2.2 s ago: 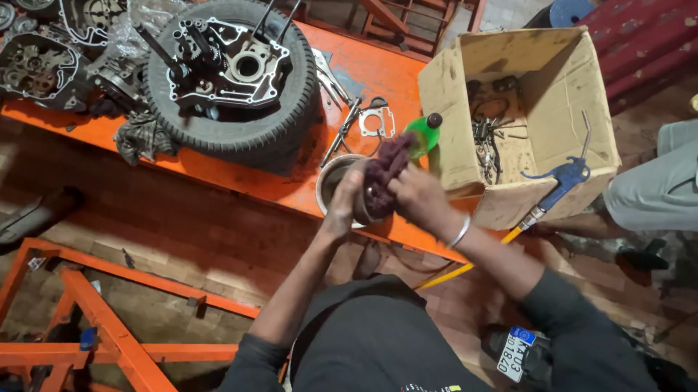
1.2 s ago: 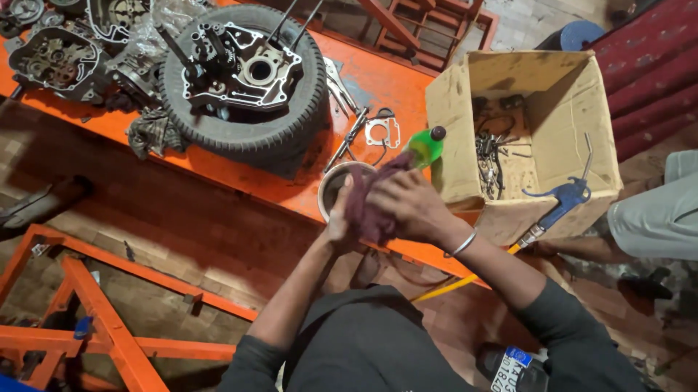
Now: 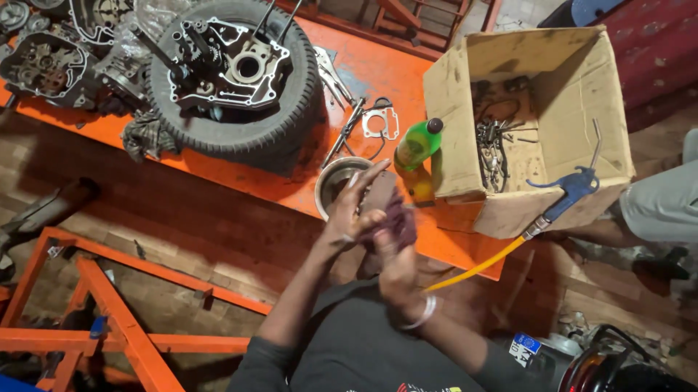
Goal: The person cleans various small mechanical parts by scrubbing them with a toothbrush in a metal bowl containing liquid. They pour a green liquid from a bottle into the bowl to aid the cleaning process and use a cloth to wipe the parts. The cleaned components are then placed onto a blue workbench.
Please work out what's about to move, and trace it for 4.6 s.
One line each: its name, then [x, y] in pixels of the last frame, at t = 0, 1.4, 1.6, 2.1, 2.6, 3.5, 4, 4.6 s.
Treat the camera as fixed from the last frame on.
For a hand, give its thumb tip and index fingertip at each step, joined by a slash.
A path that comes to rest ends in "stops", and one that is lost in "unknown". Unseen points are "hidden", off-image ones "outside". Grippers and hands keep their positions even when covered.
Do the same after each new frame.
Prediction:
round steel flywheel rotor: [377, 199] [373, 189] [369, 192] [370, 204] [374, 198] [356, 199] [343, 195] [325, 269]
maroon cloth: [396, 225] [408, 195] [373, 212] [383, 184] [393, 215] [443, 254] [451, 221] hidden
left hand: [383, 217]/[383, 162] [353, 184]/[353, 161] [336, 176]/[376, 173] [341, 172]/[387, 186] [377, 216]/[372, 165] [313, 169]/[386, 172] [308, 186]/[342, 175] [297, 286]/[305, 263]
right hand: [399, 228]/[402, 198] [395, 212]/[395, 185] [377, 225]/[386, 191] [379, 212]/[356, 208] [399, 209]/[387, 197] [439, 238]/[440, 241] [448, 239]/[462, 231] [339, 280]/[324, 265]

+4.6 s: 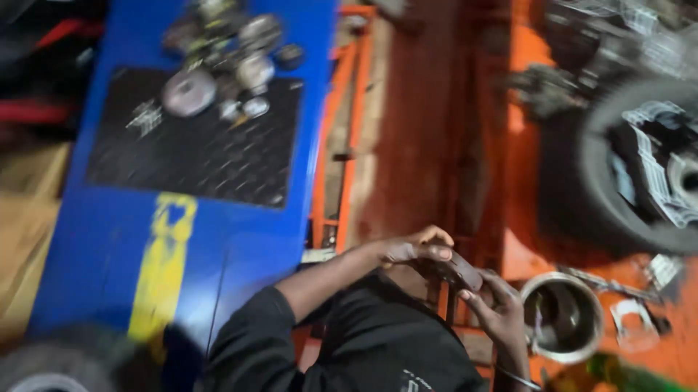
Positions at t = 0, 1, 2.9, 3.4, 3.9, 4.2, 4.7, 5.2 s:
round steel flywheel rotor: [458, 270] [65, 48] [73, 72] hidden hidden hidden hidden hidden
left hand: [447, 253]/[451, 246] [92, 49]/[22, 41] [62, 31]/[89, 43] [331, 76]/[335, 74] unknown
right hand: [462, 291]/[470, 271] [393, 237]/[405, 231] [413, 270]/[420, 261] [482, 284]/[485, 270] outside outside [618, 360]/[621, 368] outside

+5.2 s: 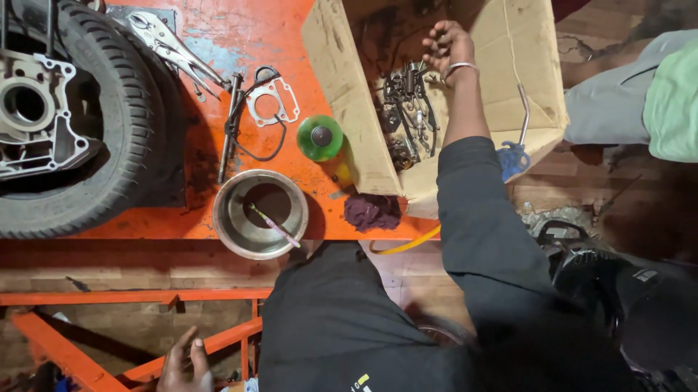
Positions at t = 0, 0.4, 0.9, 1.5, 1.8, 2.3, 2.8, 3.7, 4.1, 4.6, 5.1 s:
handful of small metal rollers: hidden hidden hidden hidden hidden hidden hidden [417, 198] [318, 281] [281, 288] [286, 300]
left hand: [200, 337]/[193, 327] [206, 329]/[200, 316] [204, 330]/[197, 320] [205, 338]/[199, 330] [213, 333]/[206, 324] [209, 337]/[204, 329] [219, 341]/[213, 332] [351, 205]/[384, 186] [315, 253]/[324, 259] [275, 279]/[282, 272] [282, 277]/[292, 275]
right hand: [439, 37]/[438, 32] [413, 68]/[419, 74] [402, 52]/[407, 54] [397, 40]/[397, 37] [398, 36]/[399, 35] [410, 41]/[417, 32] [417, 31]/[418, 33] [474, 198]/[418, 173] [383, 264]/[390, 240] [432, 233]/[422, 221] [378, 174]/[376, 175]

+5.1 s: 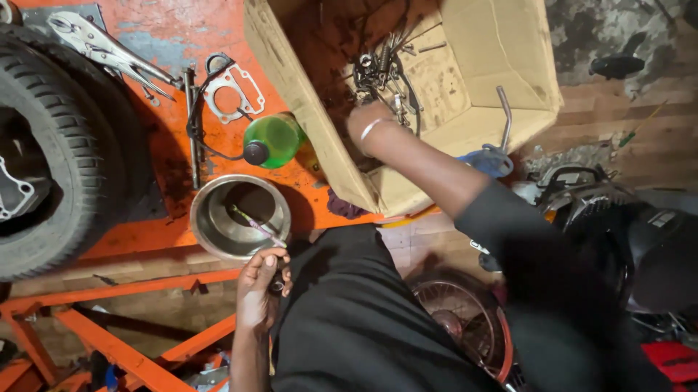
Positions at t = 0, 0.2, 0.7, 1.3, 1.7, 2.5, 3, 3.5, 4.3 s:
handful of small metal rollers: [277, 281] [262, 285] [259, 272] [250, 286] [243, 289] [245, 288] [243, 299] [258, 270] [254, 280]
left hand: [269, 260]/[281, 255] [253, 270]/[264, 263] [262, 270]/[265, 256] [235, 275]/[247, 269] [227, 267]/[241, 277] [231, 273]/[243, 270] [223, 280]/[237, 277] [232, 259]/[255, 243] [235, 261]/[258, 251]
right hand: [365, 132]/[363, 133] [370, 127]/[369, 124] [366, 124]/[370, 119] [386, 47]/[384, 51] [381, 149]/[379, 137] [368, 29]/[364, 20] [382, 19]/[392, 14] [395, 40]/[407, 41] [418, 7]/[417, 16]

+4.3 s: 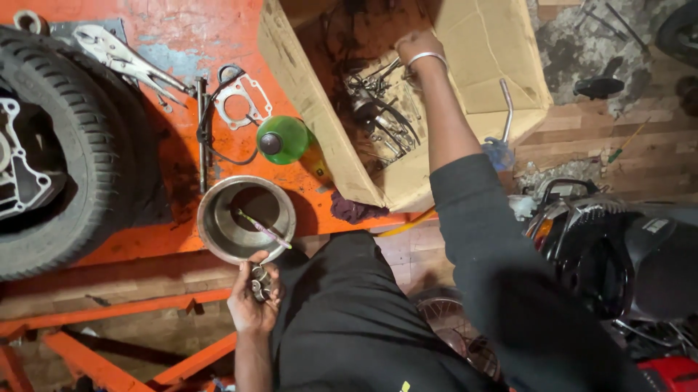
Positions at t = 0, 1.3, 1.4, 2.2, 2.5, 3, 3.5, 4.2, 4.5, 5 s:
green and pink toothbrush: [265, 229] [268, 277] [262, 276] [272, 257] [263, 269] [290, 243] [252, 269] [254, 268] [250, 267] [285, 256]
handful of small metal rollers: [260, 283] [266, 223] [279, 223] [267, 227] [279, 220] [259, 225] [274, 216] [278, 215] [272, 215] [272, 209]
left hand: [241, 264]/[263, 255] [252, 203]/[260, 205] [263, 203]/[278, 208] [251, 209]/[262, 211] [258, 193]/[271, 203] [243, 213]/[254, 209] [250, 193]/[267, 204] [256, 202]/[262, 203] [249, 199]/[262, 203] [248, 198]/[264, 201]
right hand: [401, 39]/[400, 47] [294, 292]/[289, 265] [281, 293]/[266, 269] [287, 275]/[280, 248] [277, 286]/[267, 257] [302, 257]/[299, 238] [269, 288]/[258, 260] [274, 295]/[259, 271] [271, 291]/[256, 265] [298, 283]/[297, 258]

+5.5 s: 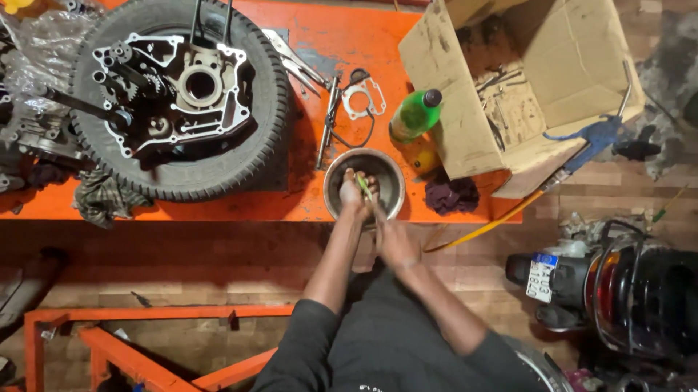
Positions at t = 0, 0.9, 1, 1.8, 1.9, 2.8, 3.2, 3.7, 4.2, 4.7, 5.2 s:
green and pink toothbrush: [371, 199] [370, 199] [371, 186] [364, 202] [364, 194] [374, 192] [382, 193] [369, 189] [391, 187] [381, 194] [382, 197]
right hand: [376, 227]/[371, 199] [378, 223]/[372, 198] [380, 215]/[373, 187] [372, 222]/[366, 194] [373, 219]/[365, 190] [378, 211]/[373, 189] [392, 213]/[382, 198] [378, 222]/[374, 191] [395, 212]/[390, 194] [386, 214]/[379, 193] [391, 207]/[384, 190]

